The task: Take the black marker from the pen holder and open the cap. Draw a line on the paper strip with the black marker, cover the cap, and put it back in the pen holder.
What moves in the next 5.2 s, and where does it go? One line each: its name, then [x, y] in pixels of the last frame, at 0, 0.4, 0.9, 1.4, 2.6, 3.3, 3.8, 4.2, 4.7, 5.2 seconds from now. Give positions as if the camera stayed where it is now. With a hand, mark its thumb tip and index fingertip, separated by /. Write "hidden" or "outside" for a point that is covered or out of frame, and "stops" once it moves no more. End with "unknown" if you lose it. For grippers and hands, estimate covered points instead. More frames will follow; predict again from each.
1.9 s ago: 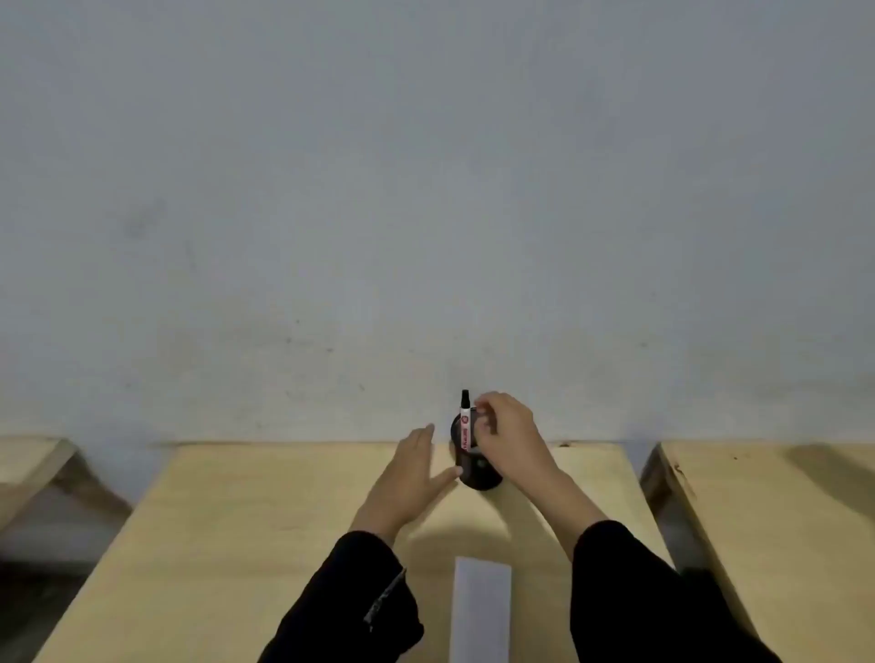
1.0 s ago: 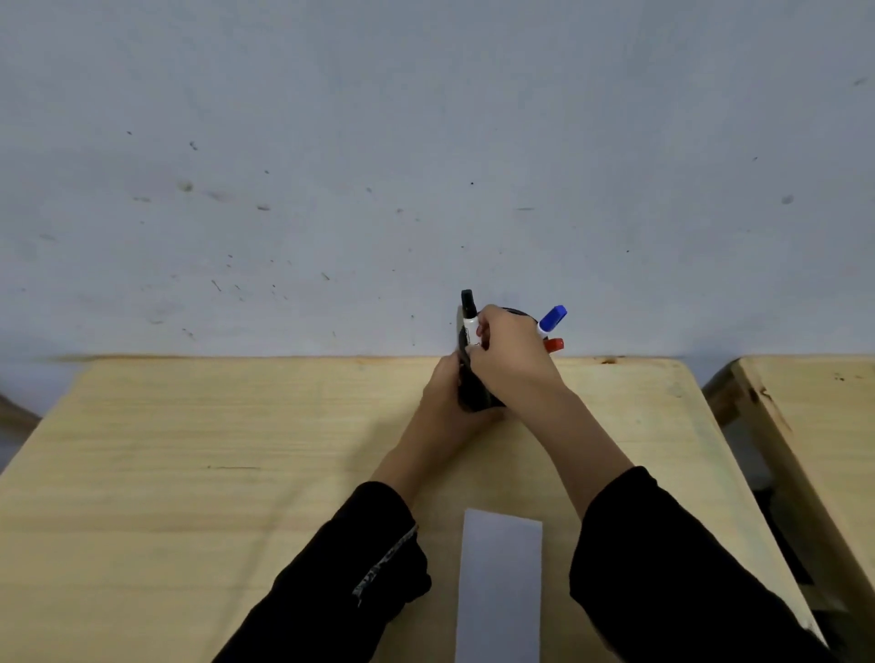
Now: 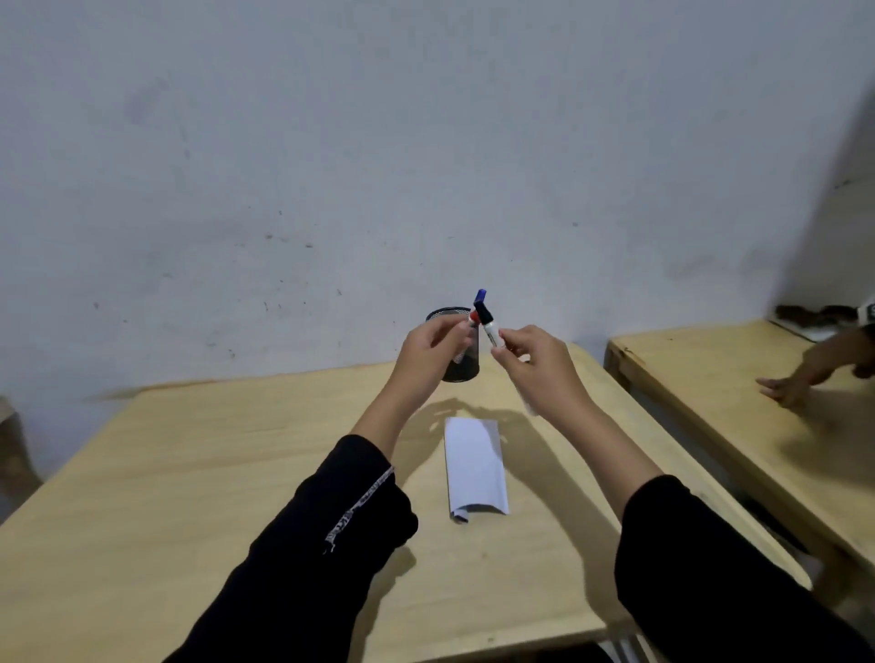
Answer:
black marker: [498, 342] [475, 374] [521, 354] [507, 354] [514, 350] [524, 352] [503, 357] [495, 360] stops
black marker cap: [483, 312] [444, 360] [460, 351] [451, 358] [407, 391] stops
left hand: [465, 324]/[476, 322] [442, 354]/[449, 352] [459, 350]/[463, 348] [443, 363]/[448, 357] [410, 397]/[412, 395] [461, 404]/[468, 388] [468, 434]/[474, 426] stops
right hand: [495, 338]/[489, 334] [478, 381]/[469, 375] [486, 351]/[488, 344] [479, 350]/[479, 348] [485, 361]/[487, 354] [496, 359]/[496, 356] [475, 357]/[477, 359] [464, 370]/[473, 366] stops

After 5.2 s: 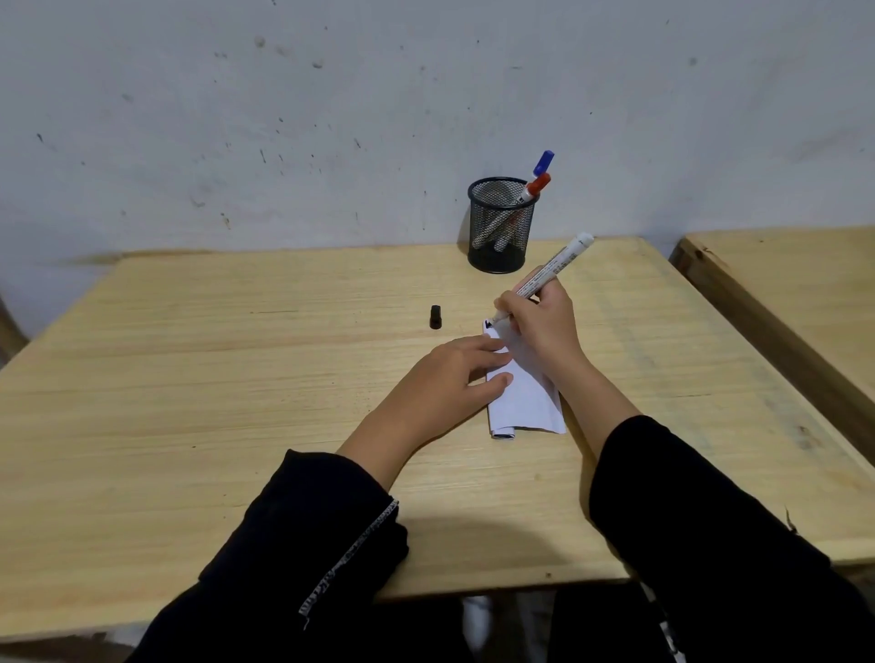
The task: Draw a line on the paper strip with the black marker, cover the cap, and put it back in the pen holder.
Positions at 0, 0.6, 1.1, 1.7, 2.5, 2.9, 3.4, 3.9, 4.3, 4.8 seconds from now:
black marker: [543, 278] [609, 260] [651, 261] [625, 268] [631, 275] [538, 259] [567, 183] [523, 162] [510, 187] [512, 188]
black marker cap: [435, 317] [435, 317] [449, 309] [521, 273] [539, 274] [492, 219] [597, 119] [547, 135] [516, 156] [521, 159]
left hand: [507, 373]/[512, 353] [508, 350]/[506, 315] [437, 314]/[447, 322] [509, 277]/[521, 283] [525, 268]/[541, 271] [481, 213]/[489, 199] [517, 151]/[522, 158] [525, 241]/[498, 201] [524, 239]/[491, 212] [523, 240]/[489, 215]
right hand: [501, 295]/[513, 289] [550, 254]/[553, 257] [581, 253]/[584, 256] [551, 259]/[561, 264] [563, 270]/[580, 266] [559, 291]/[566, 282] [538, 213]/[542, 185] [508, 181]/[519, 162] [504, 186]/[510, 176] [517, 164]/[518, 153]

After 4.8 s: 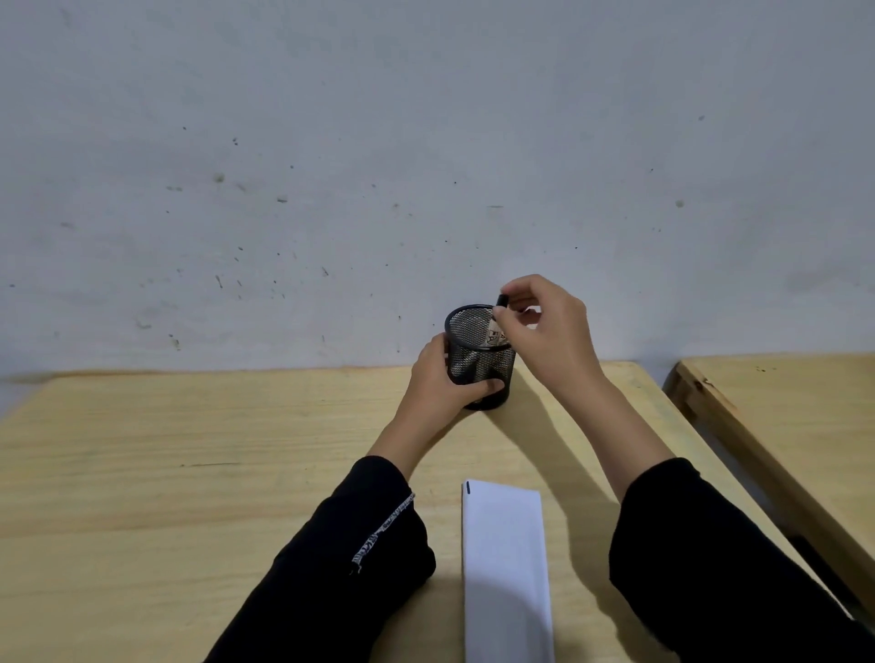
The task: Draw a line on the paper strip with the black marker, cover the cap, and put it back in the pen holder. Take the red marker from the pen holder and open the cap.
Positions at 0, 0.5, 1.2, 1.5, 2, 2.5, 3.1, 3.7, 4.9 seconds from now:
black marker: [491, 342] [495, 341] [466, 349] stops
black marker cap: [502, 302] [509, 310] [458, 291] stops
red marker: [496, 348] [496, 348] [509, 330] [542, 308] [567, 430] [555, 427] [552, 425] [566, 422] [583, 447]
red marker cap: [522, 324] [522, 324] [532, 297] [583, 249] [531, 359] [533, 416] [447, 413] [466, 435] [400, 475]
left hand: [505, 382]/[469, 344] [503, 382]/[469, 342] [505, 383]/[463, 366] [473, 363]/[457, 349] [510, 353]/[512, 353] [522, 405]/[524, 406] [426, 401]/[445, 416] [457, 429]/[476, 416] [412, 476]/[403, 469]
right hand: [498, 306]/[499, 293] [512, 329]/[511, 314] [513, 312]/[523, 301] [561, 265]/[567, 244] [522, 373]/[508, 336] [522, 422]/[503, 390] [568, 444]/[568, 423] [538, 399]/[530, 406] [556, 434]/[554, 435]

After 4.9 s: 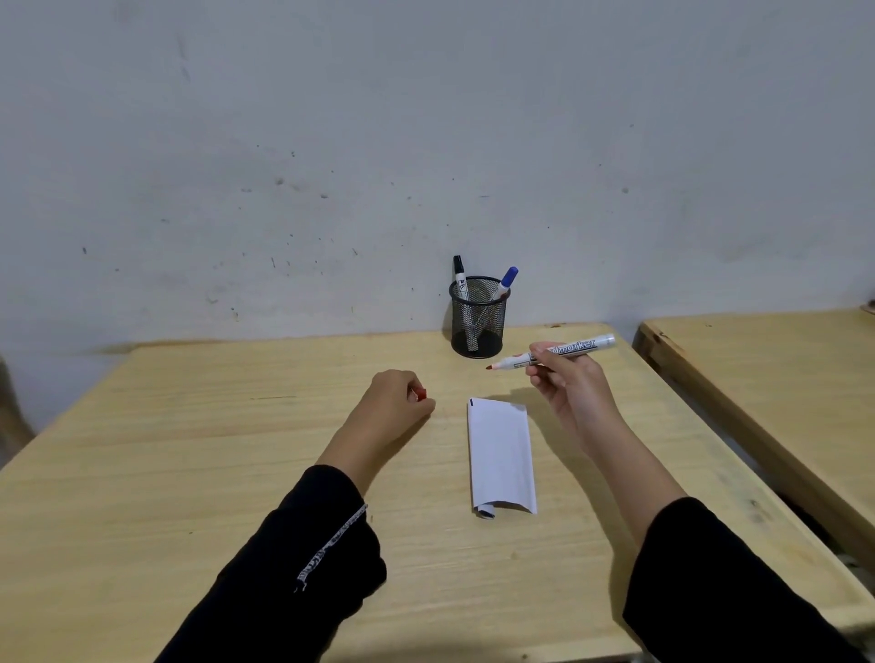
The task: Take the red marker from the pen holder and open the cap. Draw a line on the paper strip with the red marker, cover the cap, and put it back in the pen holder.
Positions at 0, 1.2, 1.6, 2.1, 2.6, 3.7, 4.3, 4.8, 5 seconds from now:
red marker: [551, 354] [519, 362] [525, 364] [519, 365] [516, 367] [544, 363] [532, 357] [523, 359] [521, 357]
red marker cap: [420, 394] [423, 399] [423, 399] [423, 399] [423, 399] [417, 393] [459, 369] [466, 373] [461, 366]
left hand: [429, 396]/[421, 395] [492, 453]/[489, 425] [492, 453]/[494, 434] [493, 450]/[488, 443] [494, 451]/[488, 442] [428, 390]/[427, 389] [455, 369]/[456, 363] [460, 375]/[462, 368] [454, 368]/[457, 361]
right hand: [532, 348]/[530, 348] [486, 370]/[490, 367] [494, 370]/[500, 368] [487, 371]/[493, 369] [485, 378]/[491, 376] [510, 361]/[515, 360] [497, 355]/[497, 353] [483, 363]/[489, 361] [483, 358]/[486, 357]

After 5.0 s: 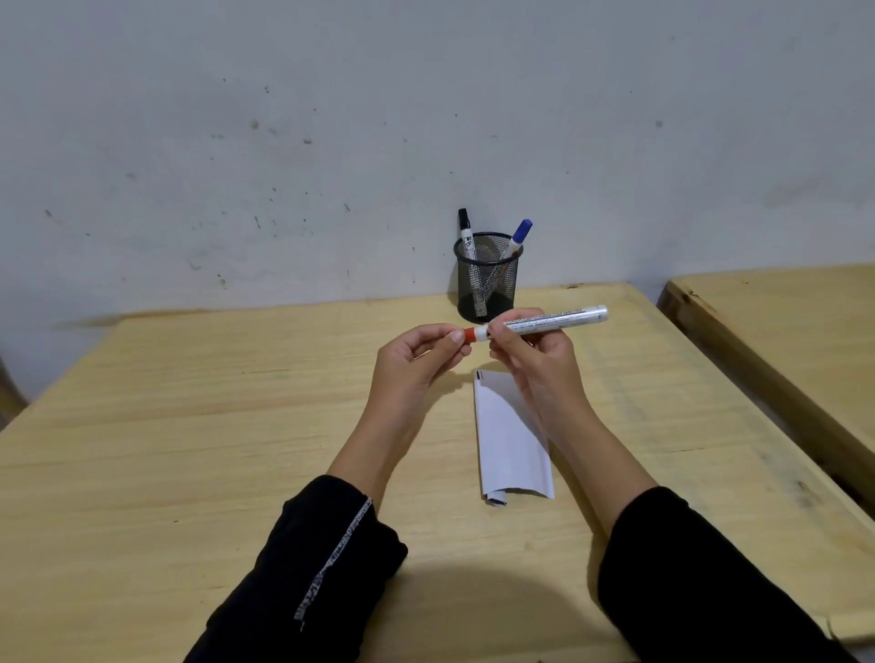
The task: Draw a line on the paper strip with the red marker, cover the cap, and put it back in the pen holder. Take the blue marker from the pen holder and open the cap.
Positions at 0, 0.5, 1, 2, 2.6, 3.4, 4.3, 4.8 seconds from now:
red marker: [536, 324] [455, 350] [505, 308] [516, 239] [506, 260] stops
red marker cap: [468, 335] [411, 328] [485, 259] [538, 202] [523, 229] stops
blue marker: [500, 262] [500, 262] [500, 262] [500, 262] [500, 262] [507, 252] [529, 305] [544, 319]
blue marker cap: [522, 231] [522, 231] [522, 231] [522, 231] [522, 231] [526, 225] [538, 254] [516, 299]
left hand: [460, 337]/[463, 330] [403, 321]/[405, 311] [476, 241]/[480, 241] [506, 289]/[478, 260] [506, 290]/[480, 259] [508, 289]/[477, 292] [510, 247]/[520, 241] [505, 286]/[514, 284]
right hand: [492, 326]/[495, 325] [477, 368]/[483, 359] [481, 300]/[479, 288] [515, 209]/[514, 213] [537, 206]/[534, 218] [501, 243]/[507, 240] [521, 281]/[518, 281] [517, 320]/[516, 322]

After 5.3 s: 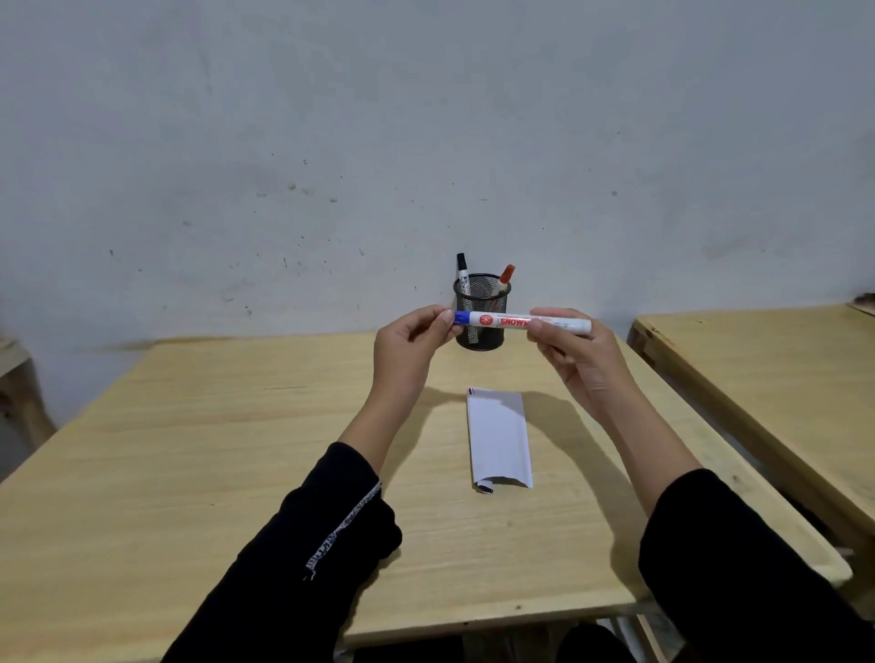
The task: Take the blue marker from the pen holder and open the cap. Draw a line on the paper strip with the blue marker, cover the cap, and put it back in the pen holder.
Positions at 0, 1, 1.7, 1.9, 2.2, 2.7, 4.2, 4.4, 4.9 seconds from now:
blue marker: [522, 323] [559, 338] [546, 351] [545, 350] [536, 354] [525, 360] [564, 339] [571, 335] [557, 330]
blue marker cap: [461, 317] [417, 357] [432, 383] [432, 383] [432, 383] [432, 383] [432, 383] [434, 377] [476, 348]
left hand: [446, 319]/[451, 312] [426, 364]/[429, 366] [446, 370]/[446, 362] [482, 414]/[487, 409] [484, 440]/[486, 421] [485, 439]/[488, 419] [450, 389]/[447, 367] [437, 382]/[445, 391] [471, 339]/[475, 339]
right hand: [530, 326]/[529, 315] [520, 336]/[522, 330] [510, 352]/[510, 346] [510, 351]/[510, 346] [501, 356]/[501, 356] [496, 366]/[497, 369] [530, 342]/[531, 343] [536, 337]/[537, 338] [515, 329]/[514, 332]

